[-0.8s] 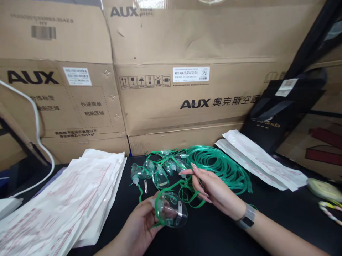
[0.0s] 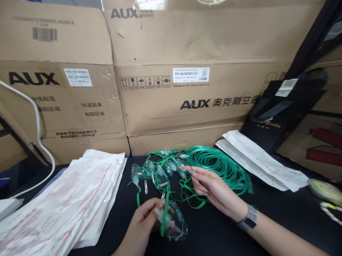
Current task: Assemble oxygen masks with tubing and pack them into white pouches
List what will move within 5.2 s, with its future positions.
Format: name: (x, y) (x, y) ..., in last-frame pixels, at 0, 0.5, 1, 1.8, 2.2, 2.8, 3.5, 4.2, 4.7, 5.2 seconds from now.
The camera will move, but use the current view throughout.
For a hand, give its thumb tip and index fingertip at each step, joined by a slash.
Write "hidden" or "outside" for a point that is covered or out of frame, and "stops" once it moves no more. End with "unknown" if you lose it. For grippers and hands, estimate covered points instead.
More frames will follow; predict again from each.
clear oxygen mask with green strap: (171, 219) (175, 229) (170, 213) (171, 212) (173, 212) (175, 215) (178, 217) (177, 217) (179, 223) (182, 229)
left hand: (166, 203)/(169, 212) (170, 214)/(174, 225) (164, 200)/(166, 207) (165, 200)/(169, 203) (166, 201)/(171, 206) (167, 204)/(174, 206) (171, 208)/(177, 208) (172, 207)/(177, 211) (173, 212)/(177, 217) (176, 217)/(180, 224)
right hand: (191, 172)/(184, 170) (180, 188)/(178, 198) (183, 184)/(177, 180) (184, 184)/(178, 178) (184, 191)/(184, 197) (182, 199)/(182, 204) (183, 198)/(184, 204) (183, 198)/(184, 204) (177, 205)/(178, 198) (179, 206)/(185, 210)

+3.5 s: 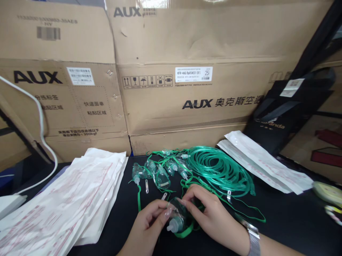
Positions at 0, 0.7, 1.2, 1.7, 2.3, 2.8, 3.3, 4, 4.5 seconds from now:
clear oxygen mask with green strap: (178, 217) (178, 217) (180, 223) (183, 230) (181, 221) (179, 211) (186, 225) (177, 218) (176, 220)
left hand: (172, 208)/(178, 208) (173, 207)/(178, 211) (174, 212)/(178, 217) (177, 218)/(180, 225) (174, 210)/(179, 215) (169, 203)/(171, 203) (176, 211)/(177, 215) (169, 203)/(173, 206) (170, 203)/(174, 209)
right hand: (184, 199)/(185, 204) (184, 198)/(185, 204) (178, 205)/(180, 198) (180, 206)/(187, 210) (188, 180)/(190, 188) (181, 191)/(175, 193) (184, 183)/(181, 190) (195, 171)/(190, 169) (201, 168)/(203, 167)

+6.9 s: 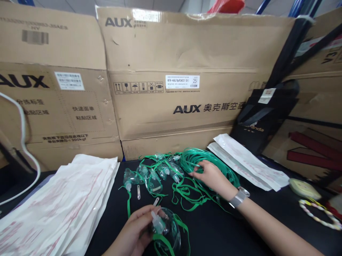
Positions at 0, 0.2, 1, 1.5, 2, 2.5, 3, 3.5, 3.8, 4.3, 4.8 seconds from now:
clear oxygen mask with green strap: (166, 227) (166, 226) (167, 230) (169, 240) (165, 227) (161, 232) (162, 224) (155, 220) (159, 222) (162, 229) (160, 224)
coil of green tubing: (201, 163) (201, 162) (258, 112) (177, 177) (169, 178) (166, 173) (164, 179) (162, 177) (163, 183) (162, 187) (167, 178)
left hand: (161, 210)/(163, 214) (160, 208)/(163, 214) (162, 210)/(164, 214) (164, 223)/(169, 230) (159, 212)/(162, 216) (159, 204)/(159, 210) (171, 235)/(166, 216) (168, 224)/(162, 207) (170, 230)/(167, 210) (174, 241)/(170, 210) (171, 240)/(165, 209)
right hand: (191, 171)/(197, 172) (196, 170)/(198, 173) (305, 100)/(286, 117) (195, 161)/(196, 173) (169, 190)/(166, 198) (184, 166)/(176, 175) (176, 177)/(168, 188) (175, 177)/(173, 189) (170, 194)/(166, 195) (172, 208)/(176, 211) (174, 192)/(175, 194)

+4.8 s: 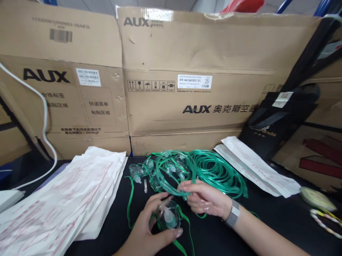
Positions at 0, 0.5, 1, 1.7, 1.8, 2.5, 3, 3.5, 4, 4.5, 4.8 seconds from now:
clear oxygen mask with green strap: (168, 217) (172, 230) (173, 232) (171, 232) (172, 232) (169, 214) (165, 203) (168, 197) (171, 192) (167, 212) (163, 219)
coil of green tubing: (175, 175) (176, 179) (172, 186) (171, 186) (170, 187) (173, 176) (166, 194) (166, 187) (158, 181) (178, 207) (169, 191)
left hand: (179, 232)/(172, 203) (187, 243)/(168, 238) (188, 243)/(171, 241) (184, 241)/(184, 230) (184, 241)/(185, 229) (177, 220)/(170, 214) (166, 204)/(165, 193) (163, 202)/(162, 182) (161, 189)/(163, 180) (157, 188)/(163, 195) (150, 185)/(160, 200)
right hand: (182, 189)/(183, 190) (179, 189)/(182, 193) (173, 199)/(180, 205) (174, 203)/(181, 209) (173, 204)/(180, 210) (192, 176)/(188, 191) (179, 189)/(186, 210) (176, 190)/(181, 197) (183, 184)/(180, 177) (188, 178)/(182, 177) (183, 180)/(183, 181)

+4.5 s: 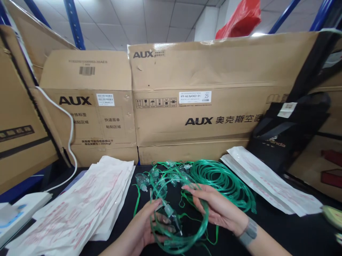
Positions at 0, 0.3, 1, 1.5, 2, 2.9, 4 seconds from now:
clear oxygen mask with green strap: (169, 220) (165, 227) (154, 247) (157, 246) outside outside (171, 220)
coil of green tubing: (179, 217) (171, 200) (164, 213) (163, 203) (164, 221) (157, 215) (171, 190)
left hand: (160, 197)/(165, 204) (153, 194)/(162, 209) (139, 188)/(133, 209) (140, 189)/(145, 197) (144, 190)/(139, 205) (132, 183)/(137, 195) (148, 152)/(151, 170)
right hand: (188, 189)/(184, 188) (183, 191)/(184, 192) (183, 195)/(182, 193) (184, 192)/(182, 192) (180, 194)/(182, 204) (183, 190)/(185, 206) (182, 195)/(189, 209)

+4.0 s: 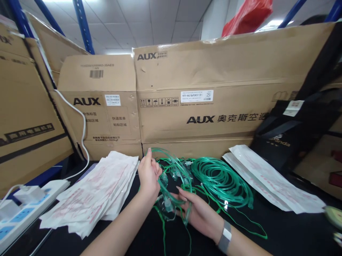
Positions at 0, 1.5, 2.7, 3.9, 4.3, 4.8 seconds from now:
clear oxygen mask with green strap: (168, 206) (201, 203) (199, 205) (198, 205) (198, 204) (196, 202)
coil of green tubing: (170, 181) (178, 181) (176, 183) (177, 183) (178, 182) (177, 178)
white pouch with pink print: (95, 188) (123, 172) (120, 172) (126, 170) (121, 171) (119, 177)
left hand: (150, 148)/(152, 164) (108, 184)/(122, 179) (134, 187)/(137, 184) (145, 189)/(143, 193) (141, 192)/(144, 196) (145, 184)/(142, 195)
right hand: (180, 187)/(186, 199) (192, 173)/(196, 184) (196, 172)/(193, 168) (196, 172)/(195, 168) (197, 172)/(197, 165) (199, 174)/(200, 164)

